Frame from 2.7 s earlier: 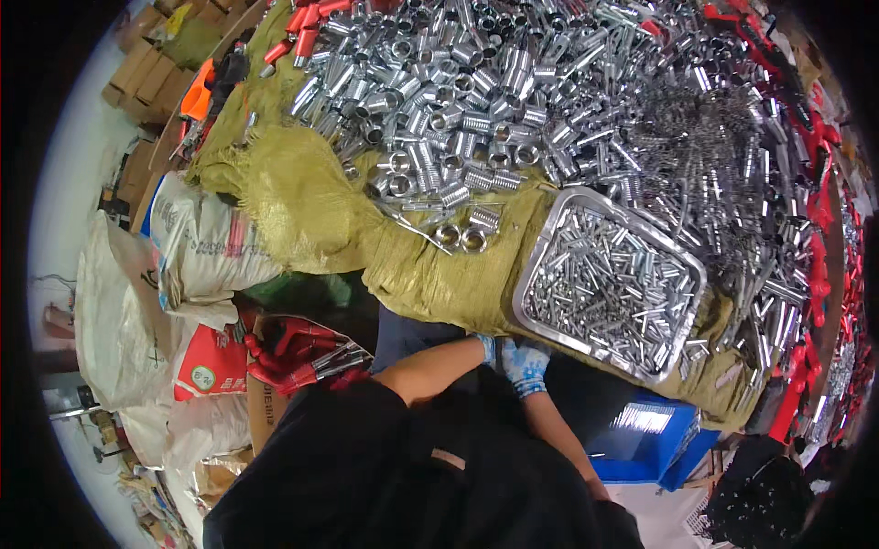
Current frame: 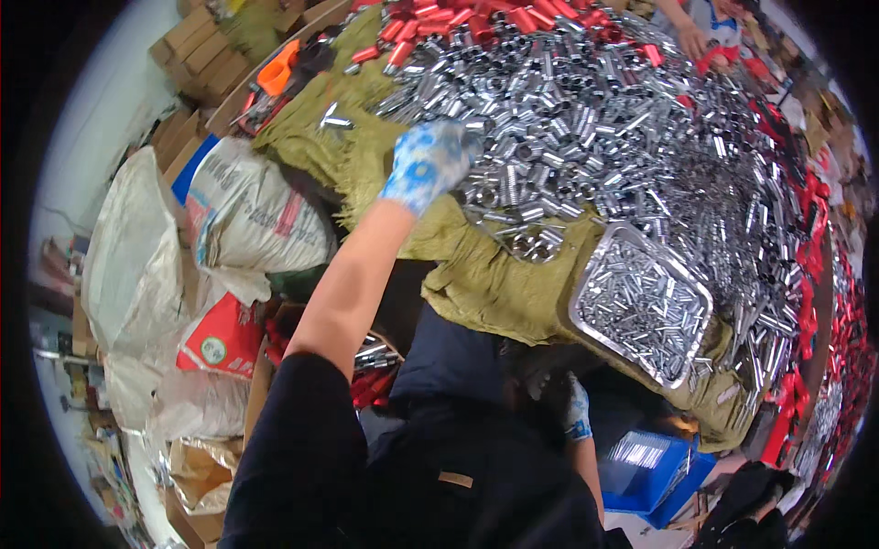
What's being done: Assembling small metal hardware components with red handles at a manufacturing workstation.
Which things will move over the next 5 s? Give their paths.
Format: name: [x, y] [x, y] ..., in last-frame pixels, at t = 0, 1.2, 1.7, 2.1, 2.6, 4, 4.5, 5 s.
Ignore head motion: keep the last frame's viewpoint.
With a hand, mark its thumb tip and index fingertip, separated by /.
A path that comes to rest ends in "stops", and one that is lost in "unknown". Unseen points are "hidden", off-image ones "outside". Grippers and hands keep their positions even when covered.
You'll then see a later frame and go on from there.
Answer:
slim steel inner shaft assembly: hidden [661, 358] [676, 365] [654, 355] [650, 334] [629, 408] [615, 295] [590, 285]
flat steel strip: hidden hidden [639, 213] [635, 338] [661, 307] hidden hidden hidden
left hand: [477, 157]/[466, 149] [603, 207]/[615, 210] [633, 207]/[632, 196] [622, 355]/[648, 314] [645, 314]/[682, 283] [612, 414]/[638, 394] [639, 289]/[616, 281] [612, 275]/[597, 246]
right hand: [551, 386]/[548, 379] [655, 353]/[659, 346] [690, 363]/[685, 351] [647, 352]/[648, 332] [645, 358]/[627, 363] [622, 415]/[623, 391] [615, 452]/[609, 452] [610, 436]/[605, 434]

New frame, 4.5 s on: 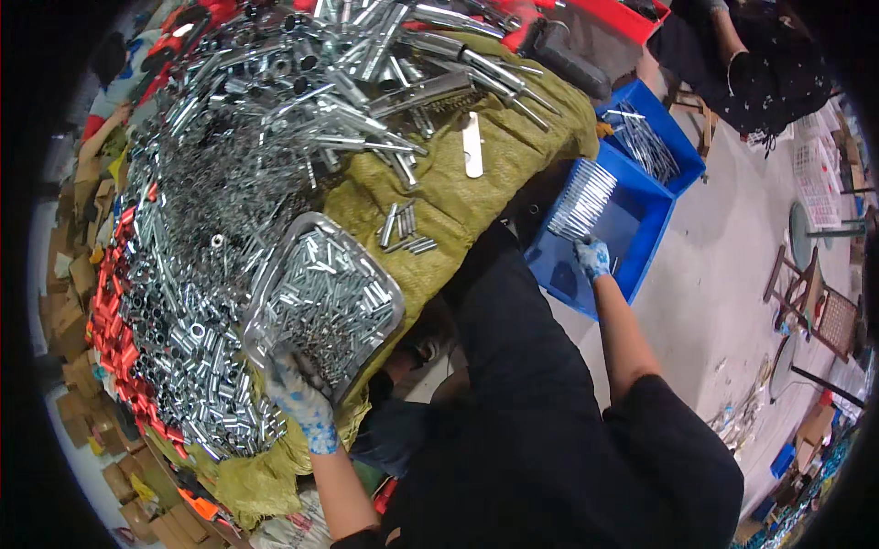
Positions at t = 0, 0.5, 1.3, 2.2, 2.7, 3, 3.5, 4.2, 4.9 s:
slim steel inner shaft assembly: [301, 365] [299, 380] [379, 357] [340, 435] [328, 441] [324, 437] [332, 417] [295, 405] [301, 398]
stepped steel rod: hidden hidden [436, 333] [350, 376] [346, 375] [347, 365] [328, 395] hidden hidden
left hand: [286, 351]/[296, 345] [280, 370]/[268, 359] [402, 373]/[389, 359] [343, 447]/[339, 439] [342, 452]/[320, 445] [337, 447]/[316, 440] [331, 447]/[320, 427] [300, 418]/[304, 408] [309, 416]/[310, 410]
right hand: [574, 238]/[574, 242] [556, 236]/[553, 237] [437, 340]/[429, 325] [345, 370]/[347, 353] [337, 376]/[340, 343] [336, 352]/[338, 328] [330, 370]/[332, 357] [188, 349]/[177, 314] [165, 210]/[163, 186]

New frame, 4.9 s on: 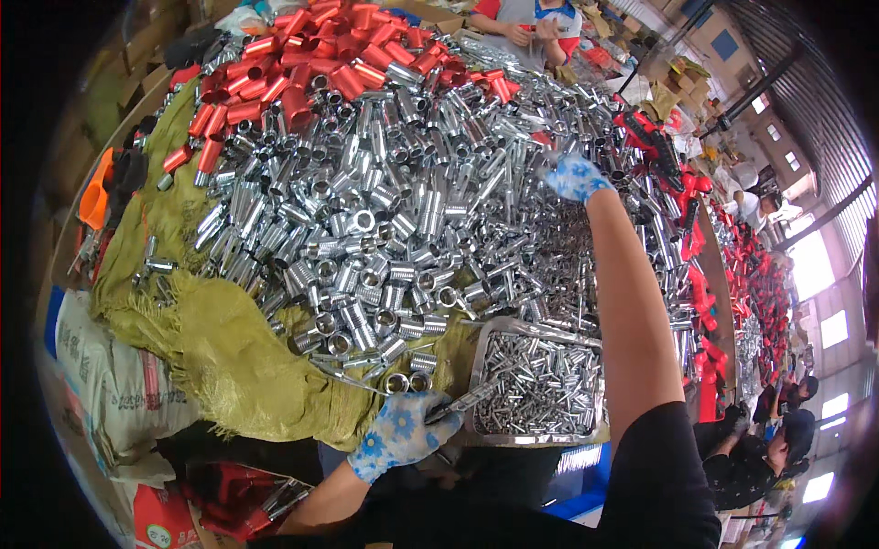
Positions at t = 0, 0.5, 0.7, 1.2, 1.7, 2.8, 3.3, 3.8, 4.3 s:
slim steel inner shaft assembly: [461, 404] [454, 396] [446, 393] [443, 386] [443, 394] [480, 432] [525, 470] [497, 466] [494, 434]
chrome outer tube: hidden hidden hidden hidden hidden [571, 412] [576, 453] [535, 460] [530, 416]
left hand: [452, 421]/[440, 413] [446, 418]/[434, 403] [437, 415]/[427, 399] [434, 405]/[422, 397] [442, 409]/[429, 400] [474, 452]/[462, 440] [511, 481]/[509, 469] [495, 462]/[500, 450] [517, 445]/[508, 424]
right hand: [529, 168]/[538, 154] [533, 184]/[552, 180] [534, 178]/[551, 177] [516, 198]/[526, 190] [513, 189]/[523, 185] [608, 405]/[598, 390] [615, 453]/[601, 428] [568, 450]/[549, 441] [581, 385]/[576, 373]

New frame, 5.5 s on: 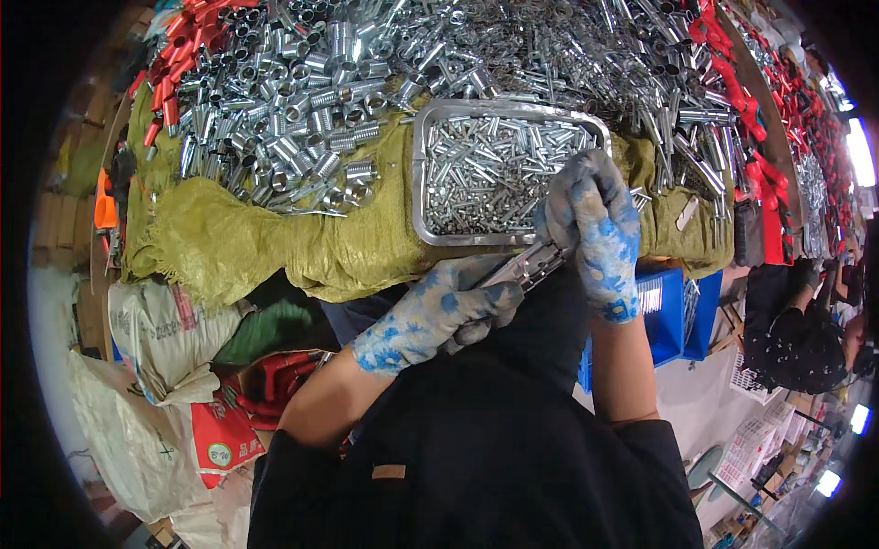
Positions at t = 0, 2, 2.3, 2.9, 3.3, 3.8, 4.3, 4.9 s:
slim steel inner shaft assembly: [497, 279] [461, 320] [462, 312] [467, 301] [470, 296] [492, 292] [519, 277] [565, 303]
chrome outer tube: [540, 257] [506, 294] [504, 286] [500, 267] [503, 256] [542, 256] [575, 236] [582, 218]
small steel pin: hidden [497, 319] [496, 306] [505, 286] hidden hidden hidden hidden
left hand: [523, 291]/[527, 268] [489, 334]/[491, 309] [482, 329]/[484, 304] [487, 311]/[481, 276] [494, 305]/[480, 261] [529, 306]/[525, 269] [543, 292]/[537, 262] [472, 200]/[470, 186]
right hand: [584, 172]/[569, 179] [509, 326]/[517, 313] [518, 325]/[509, 303] [503, 309]/[513, 289] [503, 282]/[517, 279] [528, 265]/[514, 249] [574, 248]/[531, 233] [608, 239]/[566, 225]

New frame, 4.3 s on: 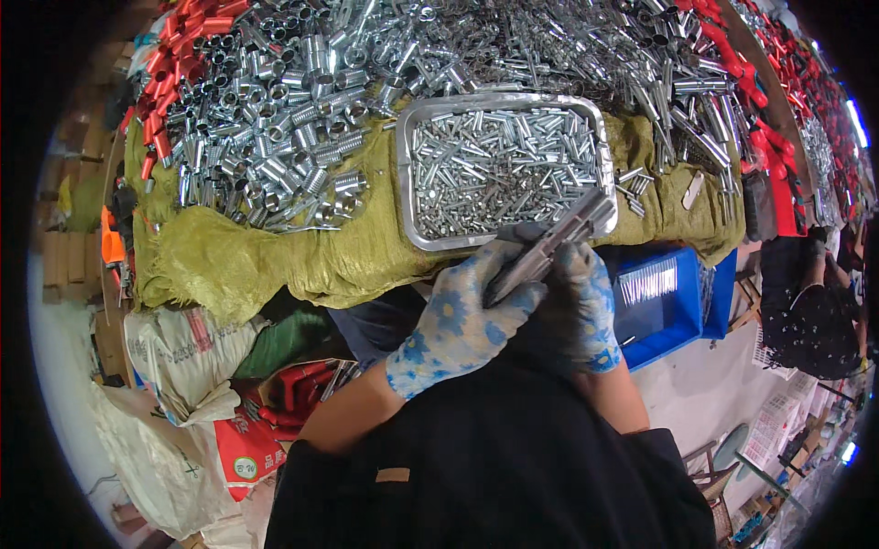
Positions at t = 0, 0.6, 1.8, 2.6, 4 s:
slim steel inner shaft assembly: [515, 276] [568, 298] [547, 310] [552, 290] [576, 298]
chrome outer tube: [571, 228] [579, 207] [538, 223] [544, 202] [576, 210]
left hand: [541, 291]/[534, 259] [465, 199]/[462, 184] [538, 249]/[517, 235] [477, 189]/[476, 175] [482, 205]/[487, 186]
right hand: [570, 242]/[527, 228] [609, 228]/[564, 216] [570, 248]/[538, 209] [575, 225]/[552, 197] [602, 223]/[567, 210]

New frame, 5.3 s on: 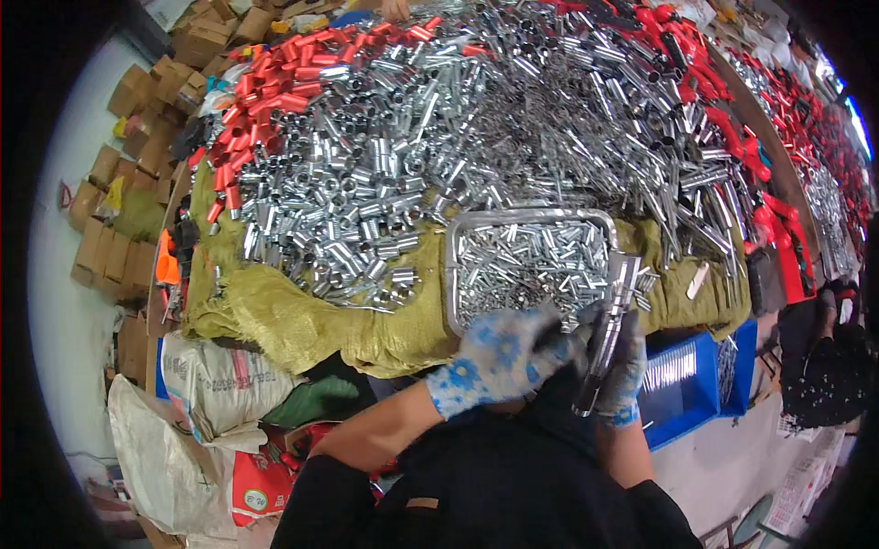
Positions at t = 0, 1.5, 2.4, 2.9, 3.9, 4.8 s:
slim steel inner shaft assembly: [595, 375] [559, 358] [550, 407] [556, 411] hidden hidden
chrome outer tube: [617, 298] [549, 293] [529, 372] [546, 355] hidden hidden
red cylindrical sleeve: hidden [494, 237] [502, 336] [472, 336] [539, 372] [557, 302]
left hand: [575, 351]/[561, 322] [459, 244]/[464, 225] [469, 331]/[485, 319] [477, 346]/[475, 304] [547, 343]/[531, 325] [451, 178]/[458, 177]
right hand: [631, 313]/[588, 308] [560, 311]/[540, 308] [529, 383]/[519, 380] [552, 378]/[531, 368] [539, 360]/[514, 350] [551, 309]/[550, 302]

